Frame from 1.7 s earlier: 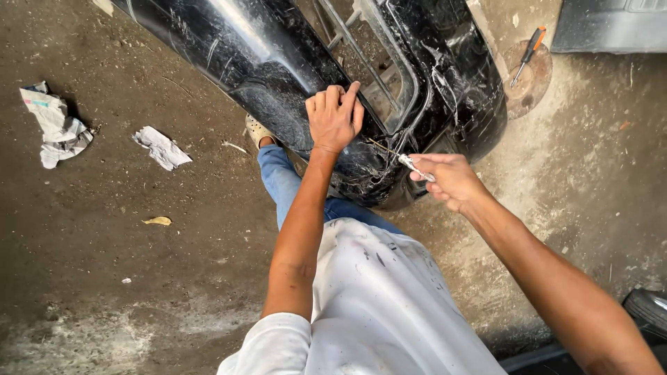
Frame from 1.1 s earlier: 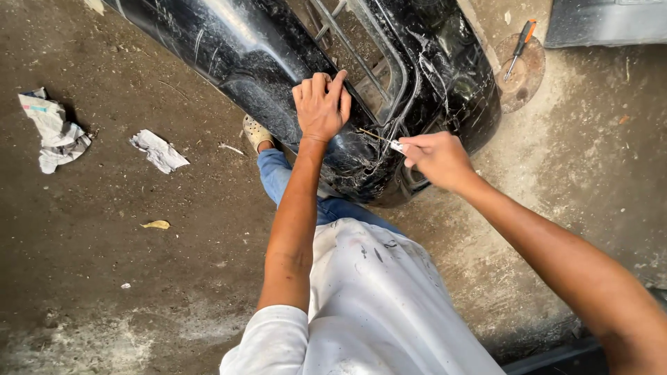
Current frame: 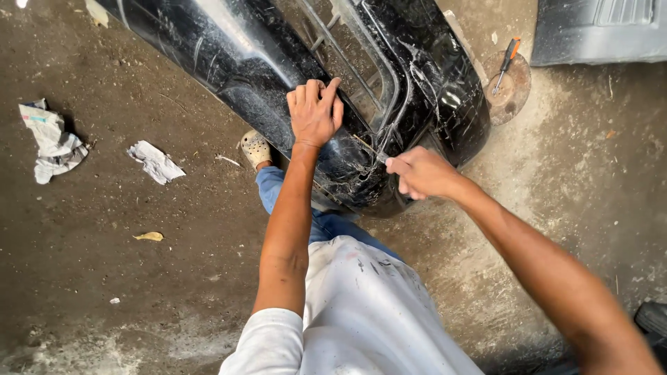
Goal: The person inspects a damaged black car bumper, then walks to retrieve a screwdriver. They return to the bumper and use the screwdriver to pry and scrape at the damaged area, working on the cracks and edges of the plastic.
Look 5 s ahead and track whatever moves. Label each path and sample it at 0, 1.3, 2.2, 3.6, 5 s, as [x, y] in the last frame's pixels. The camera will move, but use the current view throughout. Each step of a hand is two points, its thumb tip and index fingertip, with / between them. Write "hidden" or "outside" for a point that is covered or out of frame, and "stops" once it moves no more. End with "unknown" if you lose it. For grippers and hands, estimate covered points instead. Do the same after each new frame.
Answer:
thin screwdriver with silvery handle: [381, 157] [390, 168] [382, 152] [388, 164] [415, 220]
left hand: [337, 97]/[336, 80] [334, 102]/[334, 82] [335, 100]/[334, 79] [338, 102]/[337, 80] [347, 138]/[353, 135]
right hand: [390, 163]/[392, 175] [400, 181]/[397, 164] [410, 175]/[388, 143] [390, 164]/[410, 180] [419, 224]/[412, 225]

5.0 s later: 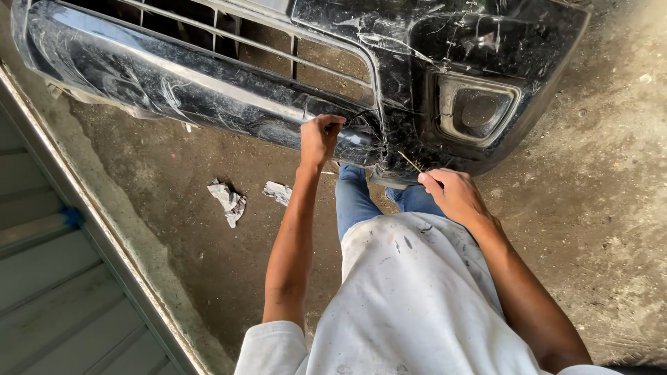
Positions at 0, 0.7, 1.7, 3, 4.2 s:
thin screwdriver with silvery handle: [422, 173] [423, 175] [431, 177] [425, 173] [387, 116]
left hand: [338, 124]/[342, 118] [338, 123]/[347, 122] [344, 128]/[342, 131] [340, 144]/[339, 112] [335, 152]/[344, 96]
right hand: [423, 176]/[425, 178] [423, 178]/[425, 181] [431, 182]/[432, 182] [424, 178]/[428, 177] [362, 120]/[374, 124]

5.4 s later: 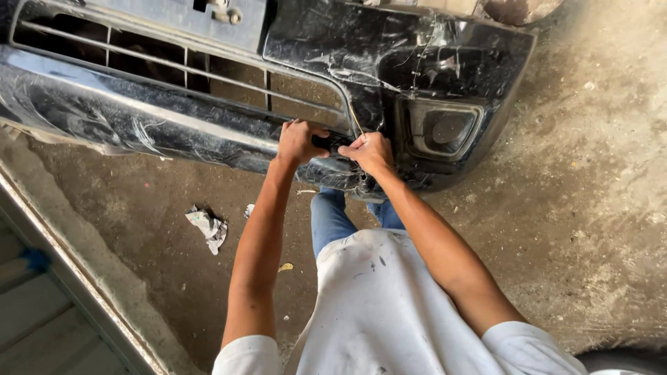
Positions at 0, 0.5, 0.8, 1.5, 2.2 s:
left hand: [324, 158]/[326, 136] [322, 156]/[323, 132] [322, 154]/[324, 129] [349, 50]/[350, 44] [383, 41]/[392, 48]

